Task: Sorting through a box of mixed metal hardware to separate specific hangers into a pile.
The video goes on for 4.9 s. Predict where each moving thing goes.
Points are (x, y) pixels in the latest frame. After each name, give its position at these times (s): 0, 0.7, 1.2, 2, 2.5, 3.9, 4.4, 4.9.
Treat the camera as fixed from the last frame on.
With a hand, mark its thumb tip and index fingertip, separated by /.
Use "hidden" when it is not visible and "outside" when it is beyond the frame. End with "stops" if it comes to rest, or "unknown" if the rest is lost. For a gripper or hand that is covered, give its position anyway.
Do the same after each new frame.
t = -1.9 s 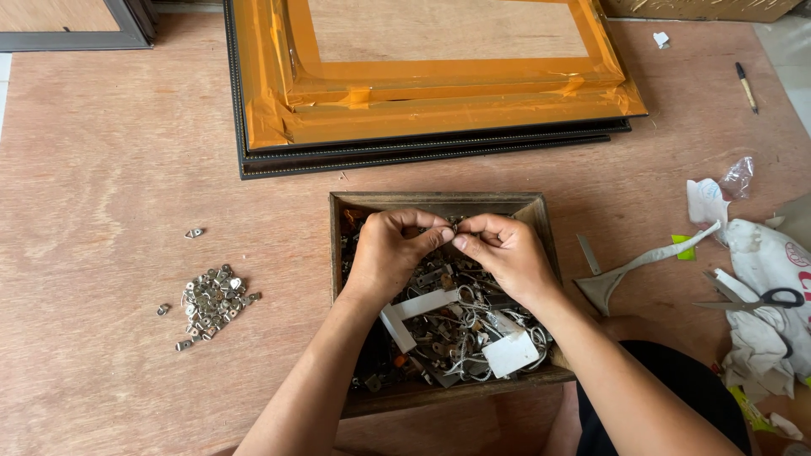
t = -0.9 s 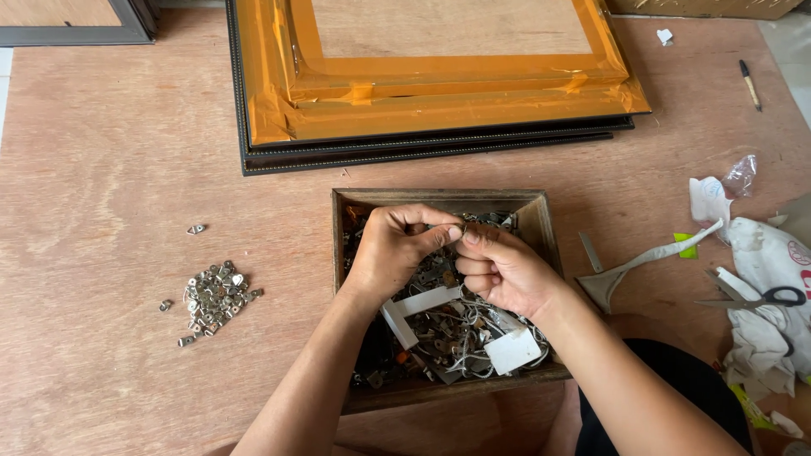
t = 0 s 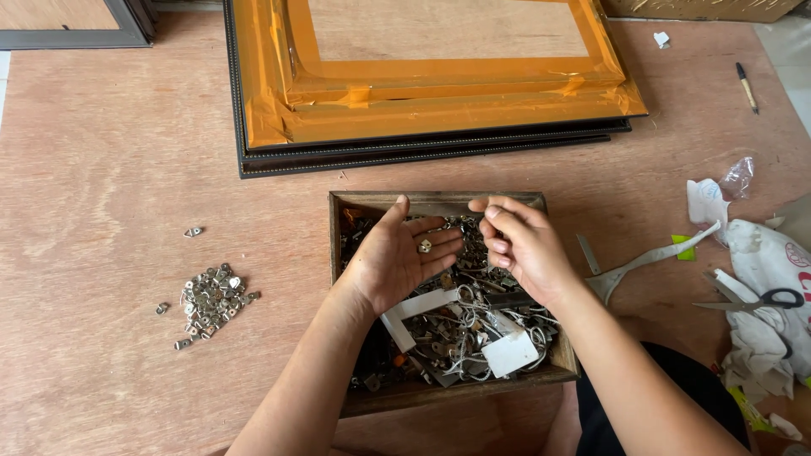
small metal hanger: (426, 246) (455, 230) (459, 214) hidden hidden hidden hidden hidden
left hand: (400, 193)/(439, 219) (441, 221)/(458, 223) (456, 218)/(449, 212) (441, 225)/(433, 221) (430, 222)/(423, 218) (423, 222)/(419, 218) (432, 220)/(421, 214) (435, 223)/(424, 218)
right hand: (489, 208)/(473, 205) (468, 226)/(459, 221) (467, 214)/(457, 195) (494, 241)/(490, 237) (465, 262)/(455, 262) (402, 331)/(402, 327) (483, 265)/(481, 264) (477, 239)/(475, 232)

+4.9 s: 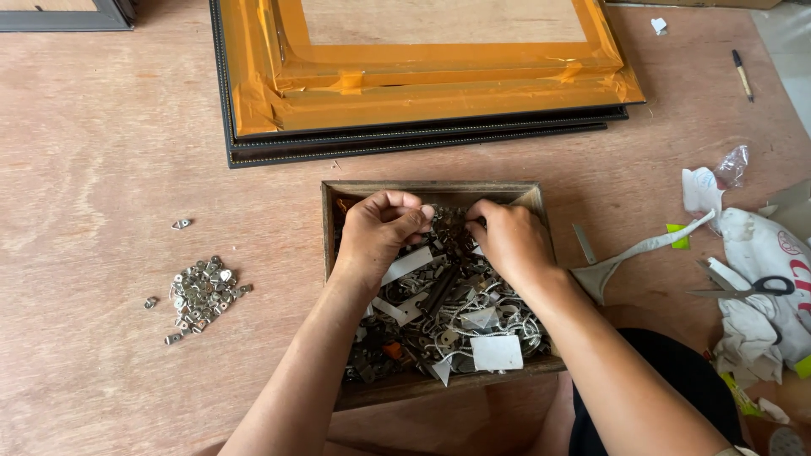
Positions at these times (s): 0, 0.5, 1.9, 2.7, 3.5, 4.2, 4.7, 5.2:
left hand: (430, 213)/(418, 208) (431, 212)/(419, 208) (437, 226)/(435, 221) (439, 227)/(436, 224) (441, 229)/(437, 225) (442, 232)/(435, 229) (441, 231)/(437, 228) (440, 229)/(435, 219)
right hand: (472, 229)/(469, 222) (474, 231)/(470, 224) (460, 218)/(447, 222) (458, 221)/(447, 226) (450, 234)/(450, 219) (449, 238)/(451, 223) (449, 240)/(450, 222) (448, 233)/(448, 219)

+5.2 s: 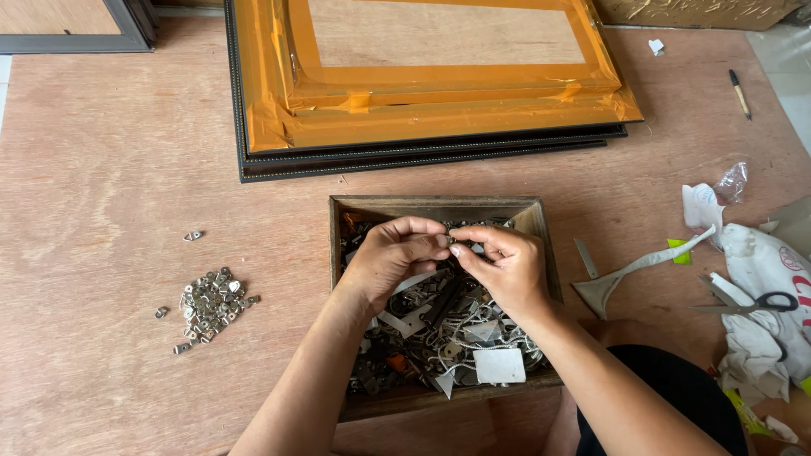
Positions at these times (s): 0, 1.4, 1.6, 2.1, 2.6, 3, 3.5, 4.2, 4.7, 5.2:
pile of small metal hangers: (213, 304) (213, 304) (213, 304) (145, 313) hidden hidden hidden hidden hidden hidden
tangle of white cord: (484, 342) (484, 342) (484, 342) (484, 342) (484, 342) (454, 325) (409, 262) (510, 382) stops
small orange piece: (397, 362) (397, 362) (397, 362) (397, 362) (397, 362) (397, 362) (397, 362) hidden hidden (571, 333)
left hand: (445, 243)/(441, 232) (380, 264)/(375, 263) (331, 255)/(329, 254) (293, 234)/(293, 232) (408, 249)/(405, 245) (411, 234)/(414, 237) (418, 306)/(420, 306) (485, 373)/(462, 364) (508, 384)/(477, 364) (482, 348)/(479, 328)
right hand: (453, 247)/(453, 233) (271, 241)/(264, 248) (198, 282)/(193, 280) (182, 321)/(172, 331) (470, 378)/(433, 332) (437, 329)/(418, 307) (454, 249)/(410, 247) (544, 304)/(523, 304) (538, 333)/(527, 330) (512, 354)/(502, 348)

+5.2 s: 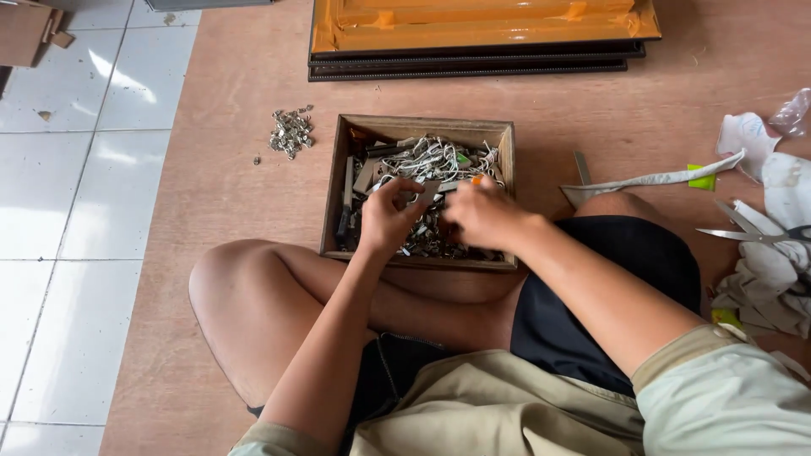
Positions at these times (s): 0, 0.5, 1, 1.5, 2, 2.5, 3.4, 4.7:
small orange piece: (476, 181) (452, 189) stops
left hand: (422, 203)/(421, 191) (395, 199)/(410, 195) (389, 201)/(404, 203) (376, 202)/(392, 199) (381, 203)/(393, 201) (382, 201)/(401, 206) (383, 199)/(407, 202) (402, 248)/(399, 248)
right hand: (462, 229)/(455, 225) (450, 228)/(450, 228) (403, 204)/(401, 195) (419, 243)/(422, 241) (426, 206)/(425, 204) (423, 189)/(417, 189) (418, 191)/(410, 188) (466, 245)/(467, 234)

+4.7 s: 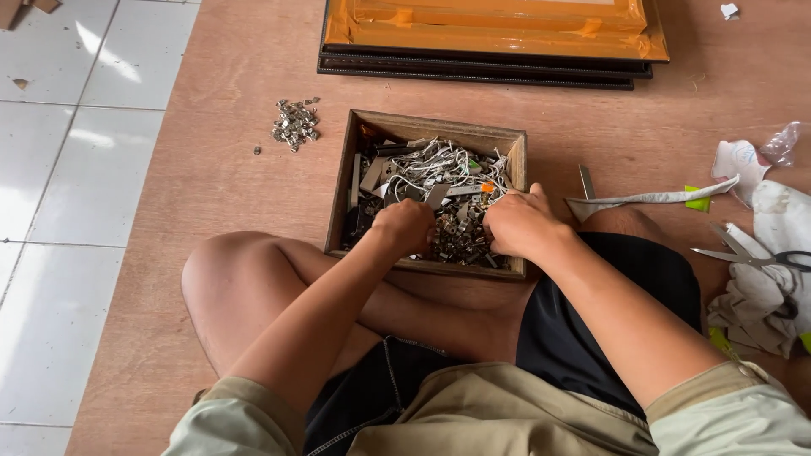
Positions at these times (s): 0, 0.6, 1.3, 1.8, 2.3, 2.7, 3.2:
handful of small metal hangers: hidden hidden hidden (393, 211) (420, 220) stops
left hand: (429, 238)/(426, 237) (436, 201)/(436, 200) (413, 177)/(427, 186) (381, 183)/(400, 181) (418, 206)/(438, 190) (419, 212)/(440, 189) (420, 205)/(435, 185)
right hand: (497, 247)/(500, 235) (470, 220)/(467, 220) (476, 215)/(474, 210) (451, 224)/(463, 228) (470, 194)/(467, 192) (456, 202)/(458, 196) (457, 197)/(454, 183)

